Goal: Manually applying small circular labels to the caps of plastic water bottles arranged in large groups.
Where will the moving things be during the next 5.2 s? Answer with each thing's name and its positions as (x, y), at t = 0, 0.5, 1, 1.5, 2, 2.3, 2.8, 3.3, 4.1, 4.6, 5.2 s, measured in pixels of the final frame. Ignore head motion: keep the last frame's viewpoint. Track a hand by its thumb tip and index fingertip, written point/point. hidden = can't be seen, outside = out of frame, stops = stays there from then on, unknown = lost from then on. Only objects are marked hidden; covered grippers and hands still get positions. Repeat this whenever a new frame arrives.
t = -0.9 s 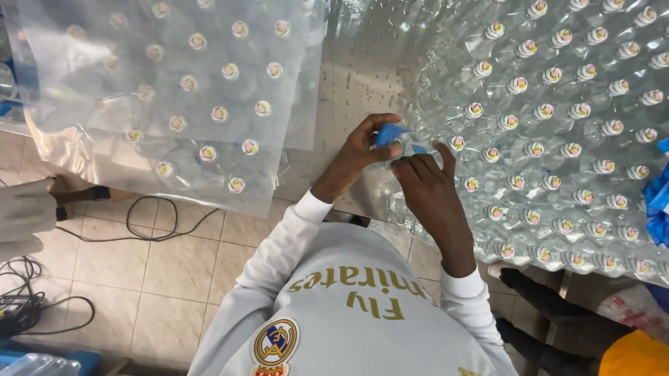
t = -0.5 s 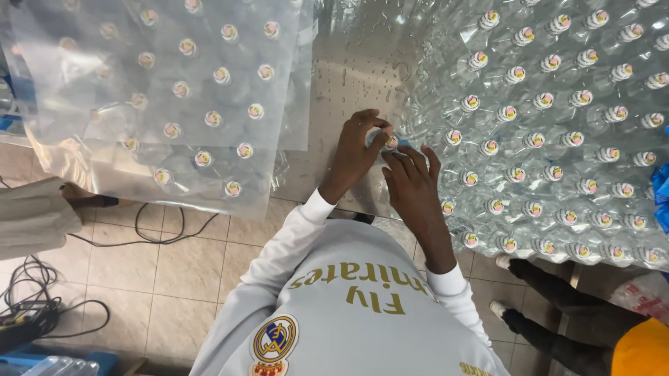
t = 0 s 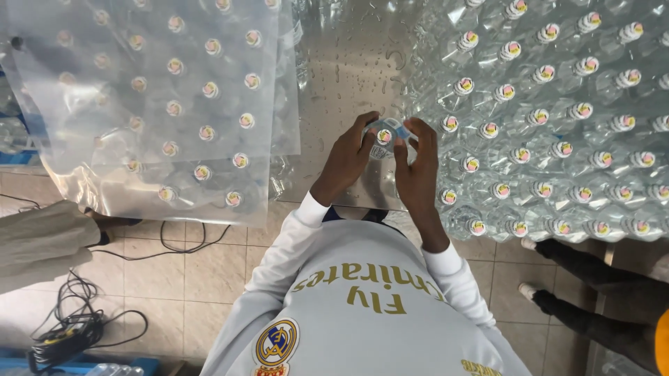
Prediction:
clear capped water bottle: (383, 142) (382, 141) (380, 141) (382, 138) (382, 140) (380, 139) (378, 143) (362, 120) hidden hidden hidden
left hand: (371, 132)/(379, 112) (372, 132)/(378, 115) (366, 139)/(372, 115) (366, 147)/(369, 114) (363, 146)/(366, 119) (357, 143)/(363, 121) (352, 145)/(357, 130) (332, 126)/(332, 119) (320, 170)/(320, 154) (327, 185)/(334, 179) (341, 203)/(354, 196)
right hand: (401, 142)/(406, 123) (398, 144)/(404, 116) (395, 139)/(395, 117) (395, 141)/(398, 121) (402, 146)/(401, 125) (402, 145)/(400, 125) (396, 161)/(402, 138) (346, 137)/(365, 114) outside outside (373, 94)/(368, 78)

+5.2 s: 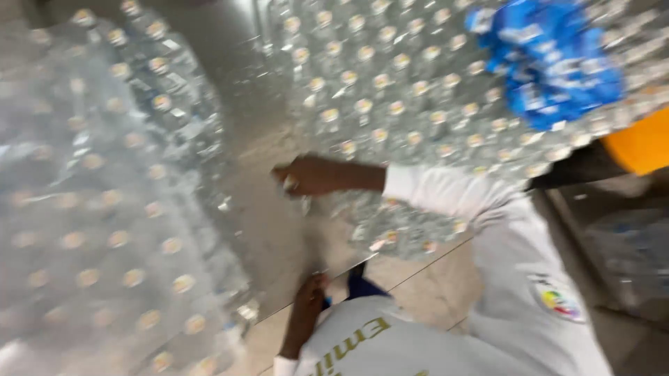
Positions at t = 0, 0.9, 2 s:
clear capped water bottle: (298, 192) (323, 214) (323, 214)
left hand: (318, 291)/(326, 277) (357, 281)/(357, 272) (350, 258)/(339, 247)
right hand: (288, 193)/(277, 182) (512, 34)/(520, 17) (363, 244)/(349, 245)

